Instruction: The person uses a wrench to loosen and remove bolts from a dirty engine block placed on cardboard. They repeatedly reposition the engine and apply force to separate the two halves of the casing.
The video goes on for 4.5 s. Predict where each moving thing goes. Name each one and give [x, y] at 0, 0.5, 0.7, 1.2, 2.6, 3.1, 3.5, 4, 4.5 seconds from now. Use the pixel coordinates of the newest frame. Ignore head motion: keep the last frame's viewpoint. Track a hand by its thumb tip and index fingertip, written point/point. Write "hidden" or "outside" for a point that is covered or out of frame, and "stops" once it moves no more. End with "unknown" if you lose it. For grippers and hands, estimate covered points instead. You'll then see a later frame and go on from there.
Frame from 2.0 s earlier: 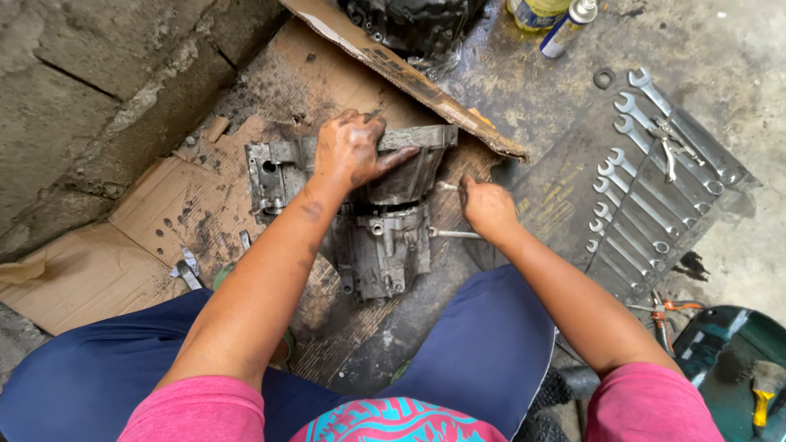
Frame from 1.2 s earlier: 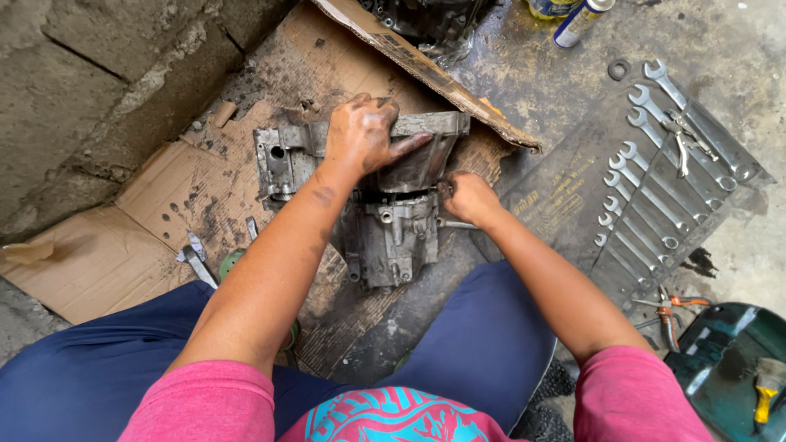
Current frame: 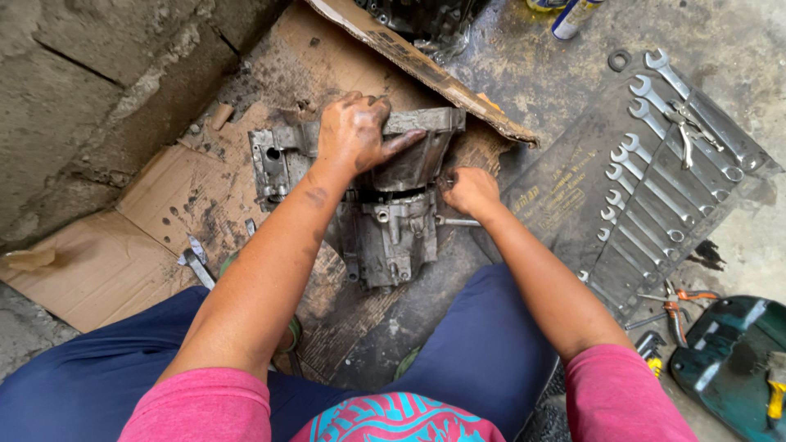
left hand: [422, 136]/[381, 120] [419, 136]/[378, 120] [418, 136]/[378, 119] [417, 135]/[378, 114] [420, 140]/[380, 119] [423, 145]/[382, 122] [420, 144]/[381, 116] [410, 139]/[368, 117] [402, 140]/[360, 122]
right hand: [441, 189]/[446, 180] [438, 187]/[445, 186] [432, 185]/[440, 180] [432, 186]/[439, 179] [434, 184]/[440, 185] [434, 188]/[437, 187] [432, 188]/[437, 186] [428, 185]/[434, 186] [422, 183]/[428, 184]

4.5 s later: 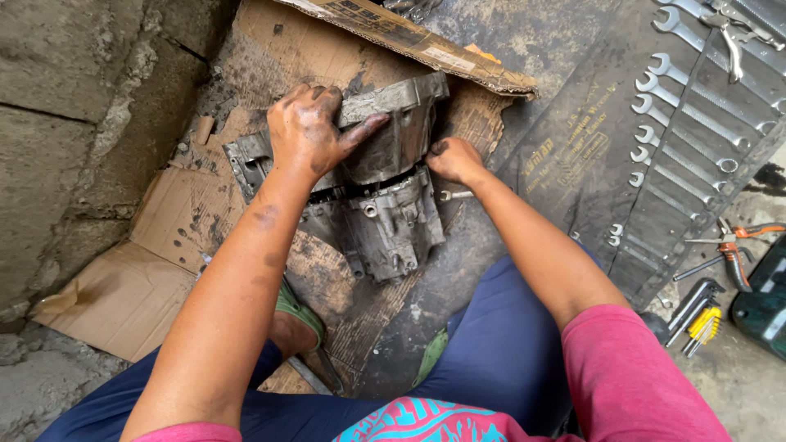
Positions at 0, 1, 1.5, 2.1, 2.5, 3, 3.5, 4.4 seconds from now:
left hand: [383, 120]/[335, 109] [385, 119]/[337, 109] [388, 114]/[342, 103] [403, 111]/[358, 102] [400, 113]/[354, 93] [396, 111]/[352, 79] [408, 122]/[359, 109] [365, 175]/[385, 112]

